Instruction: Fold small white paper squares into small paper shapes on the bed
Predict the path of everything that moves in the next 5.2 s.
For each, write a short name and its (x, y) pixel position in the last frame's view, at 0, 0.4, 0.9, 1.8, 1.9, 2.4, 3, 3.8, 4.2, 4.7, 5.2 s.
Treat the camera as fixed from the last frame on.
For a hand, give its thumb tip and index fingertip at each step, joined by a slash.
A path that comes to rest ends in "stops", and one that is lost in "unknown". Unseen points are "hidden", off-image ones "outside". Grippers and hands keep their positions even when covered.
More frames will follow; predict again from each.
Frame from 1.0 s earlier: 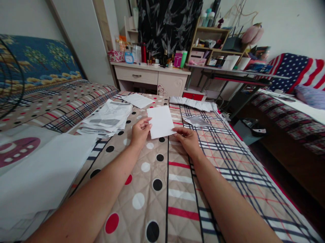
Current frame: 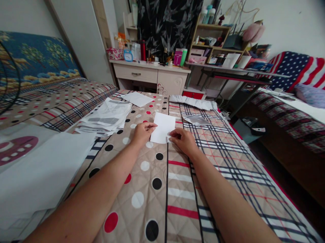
left hand: (156, 128)/(157, 126) (154, 136)/(158, 132) (157, 137)/(158, 135) (161, 141)/(161, 139) (163, 142)/(162, 141) (163, 139)/(161, 138) (159, 137)/(157, 138) (158, 137)/(152, 140) stops
right hand: (171, 139)/(170, 135) (175, 139)/(174, 138) (175, 140)/(173, 140) (175, 131)/(175, 136) (173, 133)/(174, 136) (169, 149)/(169, 140) (167, 143)/(170, 143) (170, 141)/(172, 142) (171, 142)/(173, 142) (172, 142)/(172, 143) (177, 137)/(177, 136)

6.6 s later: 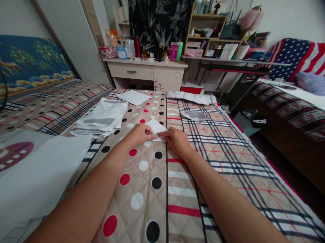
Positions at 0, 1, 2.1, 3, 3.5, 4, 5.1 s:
small white paper square with black print: (158, 129) (158, 132) (158, 141) (161, 151) stops
left hand: (156, 137)/(153, 138) (149, 142)/(146, 139) (157, 135)/(154, 136) (159, 147)/(160, 141) (159, 148)/(163, 139) (158, 149)/(159, 144) (157, 149)/(159, 140)
right hand: (165, 137)/(159, 135) (168, 140)/(170, 130) (169, 123)/(168, 126) (171, 142)/(171, 140) (164, 145)/(165, 143) stops

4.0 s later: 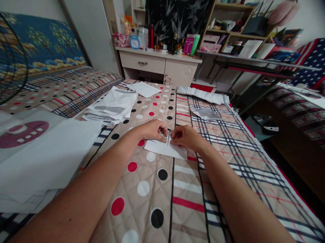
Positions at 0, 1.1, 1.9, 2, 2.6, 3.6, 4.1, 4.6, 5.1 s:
small white paper square with black print: (167, 147) (166, 147) (166, 146) (167, 146) (167, 147) (167, 147) (164, 141) (170, 149) (170, 145)
left hand: (165, 142)/(166, 138) (165, 142)/(167, 134) (166, 139)/(168, 131) (166, 139)/(168, 130) (165, 140)/(168, 131) (166, 138)/(170, 132) (165, 132)/(169, 133) (175, 141)/(168, 143) (168, 140)/(167, 142)
right hand: (172, 143)/(173, 139) (173, 142)/(174, 138) (173, 137)/(169, 133) (173, 137)/(169, 134) (173, 137)/(170, 133) (174, 137)/(168, 135) (175, 132)/(176, 134) (179, 138)/(172, 137) (176, 136)/(175, 136)

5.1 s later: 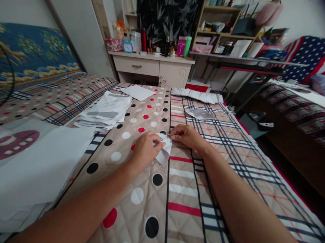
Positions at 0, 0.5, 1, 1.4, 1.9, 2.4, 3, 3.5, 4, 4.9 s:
left hand: (163, 143)/(162, 145) (159, 143)/(160, 145) (157, 139)/(157, 142) (156, 140)/(157, 145) (156, 141)/(158, 144) (161, 143)/(159, 144) (160, 146)/(161, 139) (160, 145)/(163, 137) (160, 146)/(162, 139) (161, 145)/(162, 141)
right hand: (170, 138)/(170, 138) (164, 140)/(168, 139) (163, 142)/(167, 139) (163, 142)/(167, 139) (162, 142)/(167, 139) (163, 142)/(166, 140) (168, 140)/(170, 133) (167, 140)/(170, 133) (166, 141)/(169, 133) (172, 137)/(170, 138)

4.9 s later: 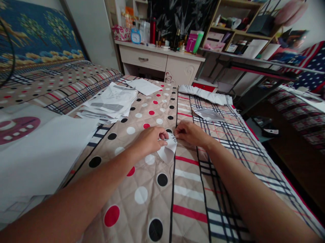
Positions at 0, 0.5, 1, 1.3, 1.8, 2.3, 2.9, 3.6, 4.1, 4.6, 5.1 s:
small white paper square with black print: (168, 147) (168, 148) (169, 147) (168, 147) (168, 146) (168, 145) (172, 139) (173, 146) (174, 150) (176, 151) (173, 157)
left hand: (166, 143)/(167, 139) (166, 142)/(174, 138) (165, 142)/(175, 141) (166, 142)/(175, 141) (166, 143)/(167, 140) (165, 142)/(167, 126) (173, 138)/(169, 132) (175, 146)/(171, 139) (177, 150)/(173, 143) (177, 149)/(173, 142) (177, 147)/(169, 152)
right hand: (177, 136)/(176, 137) (176, 136)/(178, 133) (175, 138)/(177, 133) (176, 132)/(178, 131) (174, 133)/(177, 133) (176, 141)/(179, 140) (182, 130)/(178, 132) (180, 134)/(181, 138) (182, 133)/(183, 138) (181, 132)/(182, 139) (177, 136)/(178, 143)

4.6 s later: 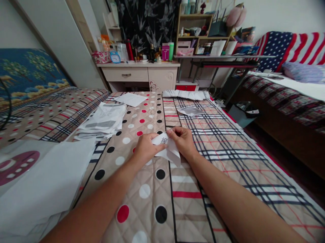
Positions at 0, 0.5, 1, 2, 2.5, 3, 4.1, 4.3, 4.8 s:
small white paper square with black print: (168, 148) (165, 153) (162, 146) (157, 141) (154, 135) (156, 130) (159, 142) stops
left hand: (168, 146)/(164, 142) (165, 144)/(161, 150) (164, 140)/(161, 144) (162, 137)/(160, 136) (156, 129)/(154, 130) (156, 131)/(154, 130) (157, 147)/(156, 138) (154, 147)/(157, 134) (155, 150)/(153, 147)
right hand: (166, 131)/(170, 137) (164, 135)/(167, 141) (167, 131)/(165, 137) (169, 129)/(170, 137) (165, 131)/(166, 135) (161, 135)/(167, 130) (165, 146)/(166, 139) (164, 146)/(165, 140) (162, 152)/(163, 148)

